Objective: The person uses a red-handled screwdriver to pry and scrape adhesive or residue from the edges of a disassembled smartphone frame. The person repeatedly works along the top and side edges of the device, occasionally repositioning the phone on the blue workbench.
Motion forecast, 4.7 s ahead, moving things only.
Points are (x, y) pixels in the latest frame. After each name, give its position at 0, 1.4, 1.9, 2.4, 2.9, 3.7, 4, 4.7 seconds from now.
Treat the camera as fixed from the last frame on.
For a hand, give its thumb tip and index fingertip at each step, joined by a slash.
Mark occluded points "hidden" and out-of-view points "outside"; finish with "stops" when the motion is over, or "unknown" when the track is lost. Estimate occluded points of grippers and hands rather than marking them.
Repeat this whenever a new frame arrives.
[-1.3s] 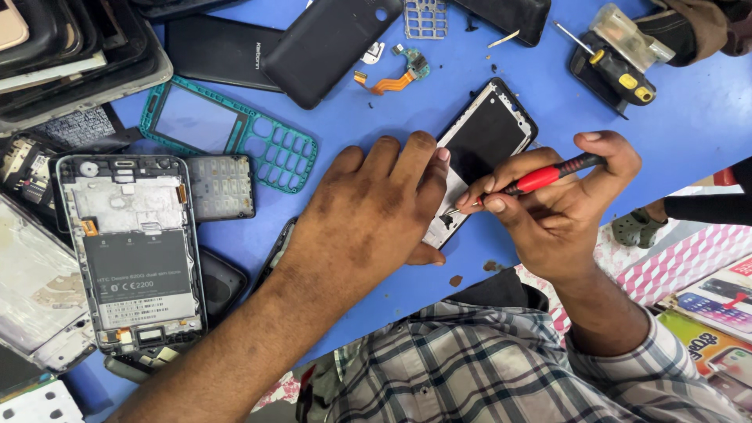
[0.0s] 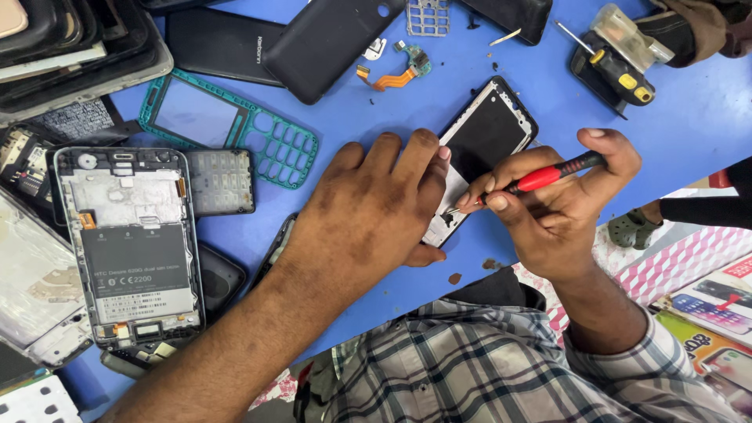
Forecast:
right hand: (493, 193)/(578, 139) (502, 193)/(600, 138) (501, 201)/(590, 143) (500, 194)/(588, 138) (502, 196)/(582, 147) (502, 197)/(574, 162) (503, 199)/(575, 164) (515, 192)/(602, 141)

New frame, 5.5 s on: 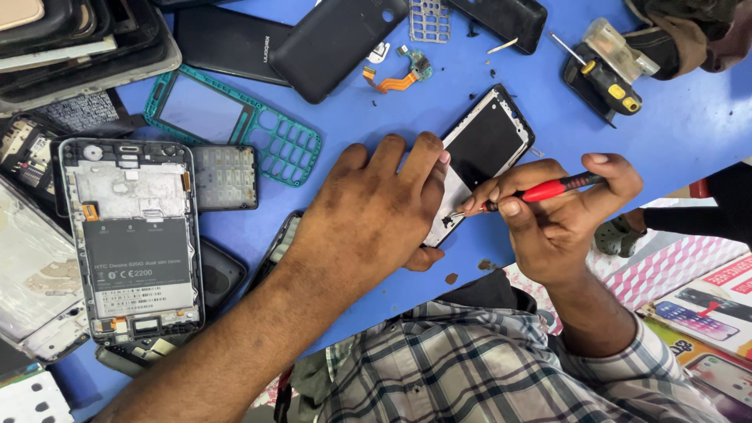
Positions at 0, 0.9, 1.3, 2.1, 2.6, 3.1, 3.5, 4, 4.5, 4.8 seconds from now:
red and black screwdriver: (542, 192) (540, 188) (538, 192) (536, 195) (538, 185) (539, 189) (542, 188) (571, 177) (578, 173) (563, 172)
left hand: (427, 263)/(425, 161) (430, 268)/(425, 162) (430, 264)/(425, 164) (427, 265)/(425, 163) (428, 266)/(424, 161) (428, 265)/(431, 158) (427, 258)/(443, 153) (433, 263)/(453, 161) (430, 268)/(449, 165) (450, 274)/(462, 181)
right hand: (506, 202)/(576, 163) (508, 199)/(585, 151) (502, 202)/(572, 162) (502, 204)/(570, 166) (509, 199)/(578, 152) (506, 201)/(574, 156) (509, 198)/(576, 158) (540, 191)/(613, 127) (561, 187)/(607, 112) (562, 183)/(582, 110)

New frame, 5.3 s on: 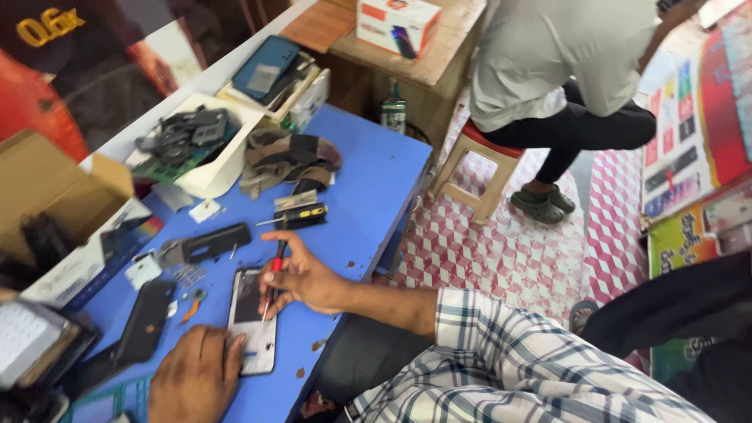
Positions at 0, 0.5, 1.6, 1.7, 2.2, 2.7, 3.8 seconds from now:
red and black screwdriver: (276, 266) (274, 267) (262, 270) (263, 270) (258, 269) (256, 266) (262, 258)
left hand: (240, 338)/(223, 338) (230, 342)/(217, 343) (244, 372)/(252, 353) (244, 370)/(249, 355) (238, 366)/(237, 355) (232, 347)/(214, 356) (219, 339)/(210, 342)
right hand: (268, 276)/(261, 241) (266, 276)/(256, 241) (254, 276)/(249, 241) (254, 277)/(249, 242) (249, 277)/(245, 242) (248, 273)/(244, 238) (254, 265)/(250, 229)

